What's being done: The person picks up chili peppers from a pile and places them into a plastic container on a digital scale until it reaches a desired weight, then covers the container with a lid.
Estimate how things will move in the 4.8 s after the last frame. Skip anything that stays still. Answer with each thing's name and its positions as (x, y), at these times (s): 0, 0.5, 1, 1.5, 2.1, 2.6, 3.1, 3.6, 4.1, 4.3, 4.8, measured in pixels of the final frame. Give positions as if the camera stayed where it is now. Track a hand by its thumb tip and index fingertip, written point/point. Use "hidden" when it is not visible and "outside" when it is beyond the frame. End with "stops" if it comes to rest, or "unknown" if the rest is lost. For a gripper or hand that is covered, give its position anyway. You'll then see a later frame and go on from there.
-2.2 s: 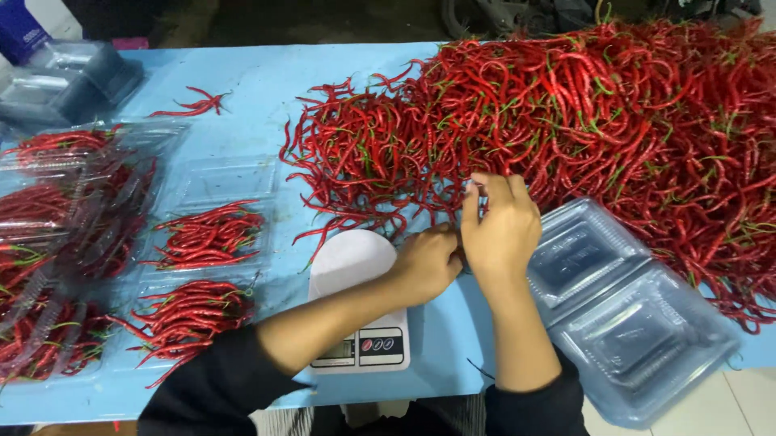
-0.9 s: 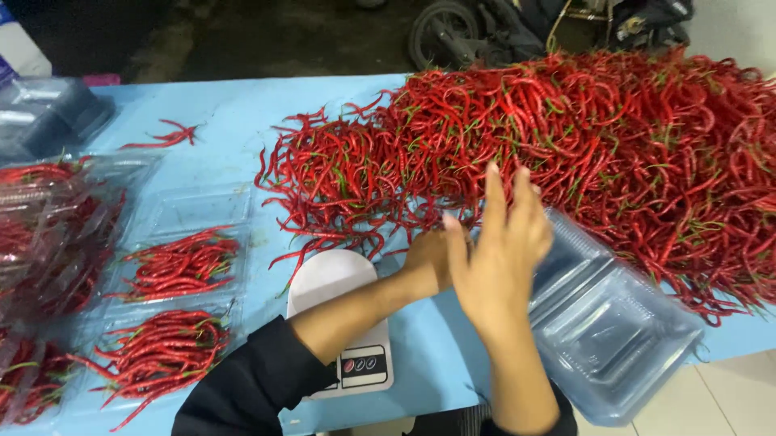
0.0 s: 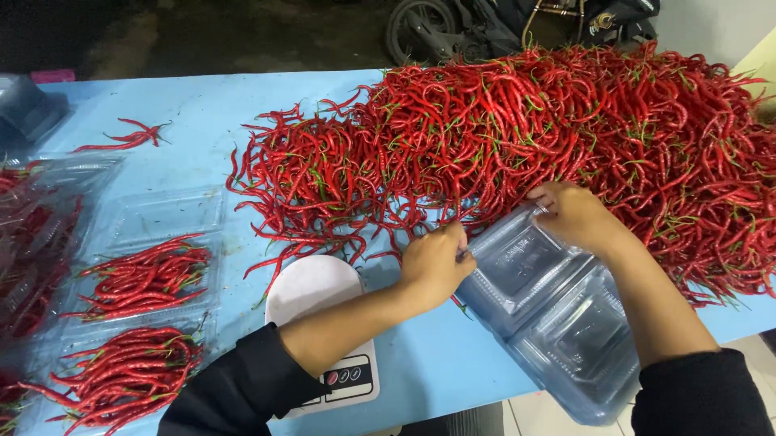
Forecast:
clear plastic clamshell container: (560, 303) (559, 300) (557, 301) (539, 304) (503, 286) (510, 264) (453, 206) (297, 246) (286, 273) (282, 279) (253, 273)
stack of clear plastic containers: (558, 314) (557, 310) (556, 310) (538, 313) (504, 297) (505, 297) (496, 287) stops
left hand: (468, 257)/(460, 249) (465, 256)/(456, 250) (464, 261)/(457, 253) (457, 252)/(448, 248) (437, 225)/(433, 218) (438, 211)/(435, 216) (393, 220)/(402, 221) (262, 237)/(269, 231) (257, 262)/(249, 239) (262, 269)/(240, 237) (283, 319)/(272, 260)
right hand: (536, 220)/(528, 198) (538, 204)/(535, 192) (539, 209)/(535, 195) (531, 226)/(538, 230) (528, 201)/(537, 202) (564, 170)/(561, 167) (532, 91)/(544, 104) (378, 208)/(377, 202) (370, 243)/(366, 221) (370, 247)/(375, 212) (356, 244)/(357, 211)

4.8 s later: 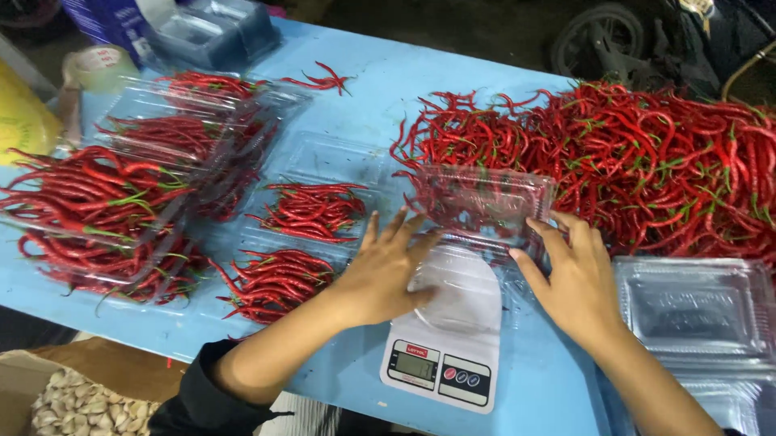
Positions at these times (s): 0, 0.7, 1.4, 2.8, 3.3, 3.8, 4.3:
thin red chili pepper: hidden hidden hidden hidden hidden (546, 189) (587, 143)
bent red chili pepper: hidden hidden hidden hidden hidden (559, 194) (625, 158)
left hand: (430, 297)/(437, 238) (405, 265)/(428, 234) (421, 260)/(430, 227) (423, 238)/(417, 212) (406, 236)/(405, 209) (414, 240)/(408, 207) (422, 246)/(410, 204)
right hand: (517, 252)/(532, 220) (507, 259)/(503, 243) (552, 216)/(548, 201) (546, 185)/(528, 162) (583, 203)/(568, 190) (555, 209)/(551, 194) (596, 169)/(597, 154)

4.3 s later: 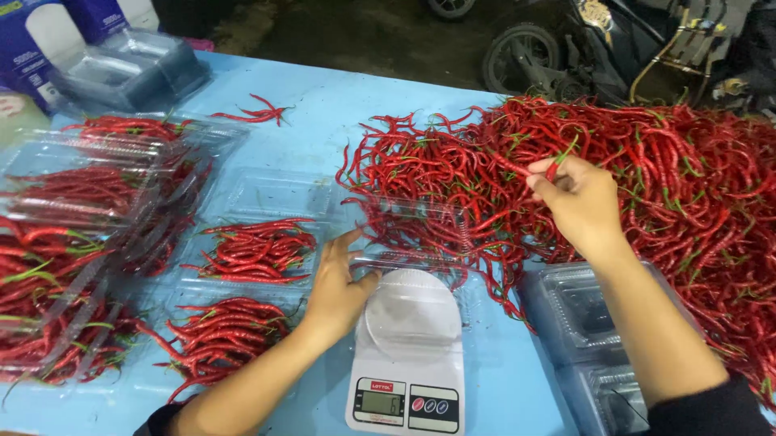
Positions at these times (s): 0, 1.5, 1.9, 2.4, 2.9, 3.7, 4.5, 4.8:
thin red chili pepper: (512, 166) (422, 314) stops
bent red chili pepper: (552, 171) (451, 303) (426, 286) (409, 300) (398, 301) stops
long slender red chili pepper: hidden hidden hidden hidden (487, 228) (535, 186) (430, 282) (420, 297)
left hand: (375, 275)/(359, 233) (402, 304)/(405, 296) (384, 295)/(392, 291) (398, 297)/(397, 294) (381, 284)/(380, 258) (362, 279)/(368, 240) (358, 272)/(360, 238) (385, 277)/(393, 268)
right hand: (529, 182)/(528, 168) (462, 284)/(454, 280) (450, 307)/(449, 301) (440, 306)/(438, 301) (501, 226)/(499, 217) (589, 170)/(606, 177) (471, 280)/(462, 273) (454, 291)/(447, 292)

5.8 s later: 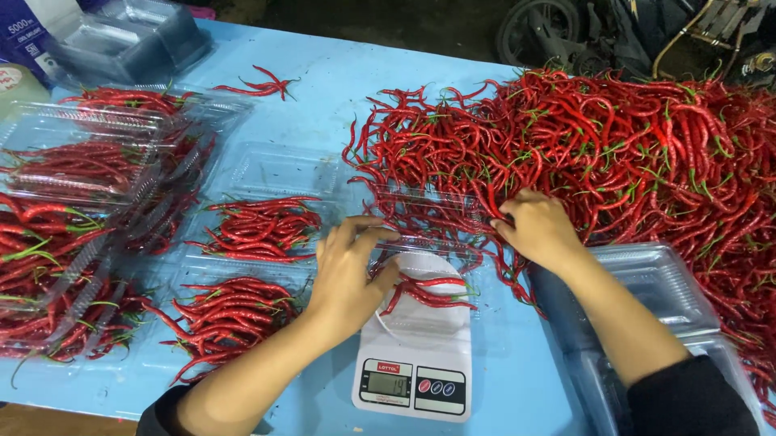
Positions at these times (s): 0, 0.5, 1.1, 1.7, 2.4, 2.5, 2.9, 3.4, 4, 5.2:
thick curved red chili pepper: (495, 206) (517, 168) (448, 241) (467, 231) (420, 286) (416, 300) (424, 303) (432, 331) (431, 315) (431, 315)
left hand: (392, 267)/(394, 241) (394, 267)/(397, 241) (361, 222)/(375, 201) (384, 251)/(391, 243) (346, 252)/(359, 224) (352, 253)/(361, 222) (363, 258)/(364, 217) (362, 254)/(362, 217) (366, 253)/(368, 220) (385, 260)/(379, 228)
right hand: (496, 225)/(502, 215) (522, 196)/(522, 193) (465, 263)/(458, 260) (478, 239)/(476, 239) (436, 302)/(429, 296) (434, 307)/(427, 298) (449, 308)/(445, 306) (465, 326)/(465, 322) (465, 278)/(462, 281) (485, 197)/(498, 158)

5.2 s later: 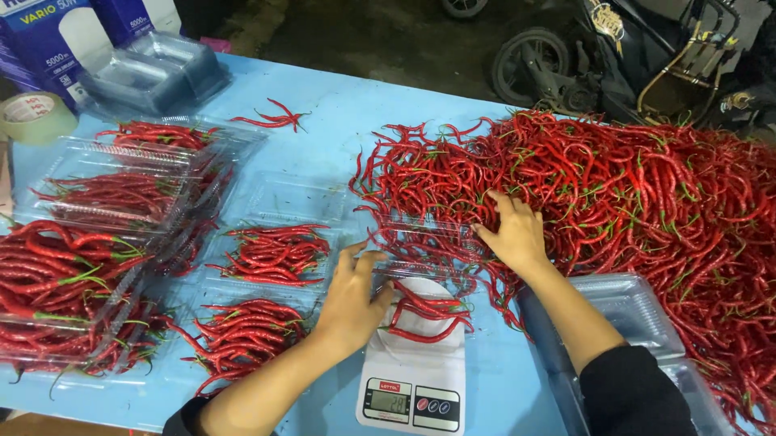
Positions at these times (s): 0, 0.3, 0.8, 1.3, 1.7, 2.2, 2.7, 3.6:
small red chili pepper: hidden hidden (493, 204) (522, 211) (526, 213) (428, 292) (433, 299) (432, 299)
red chili pepper: hidden hidden hidden hidden hidden hidden (484, 258) (475, 245)
left hand: (389, 288)/(383, 258) (384, 286)/(378, 255) (378, 291)/(380, 255) (379, 293)/(379, 256) (379, 291)/(378, 254) (403, 289)/(411, 284) (414, 306)/(418, 294) (395, 277)/(402, 253)
right hand: (478, 229)/(491, 194) (470, 226)/(483, 197) (500, 212)/(500, 200) (531, 222)/(536, 207) (531, 223)/(534, 215) (453, 280)/(444, 279) (485, 268)/(485, 253) (495, 259)/(481, 258)

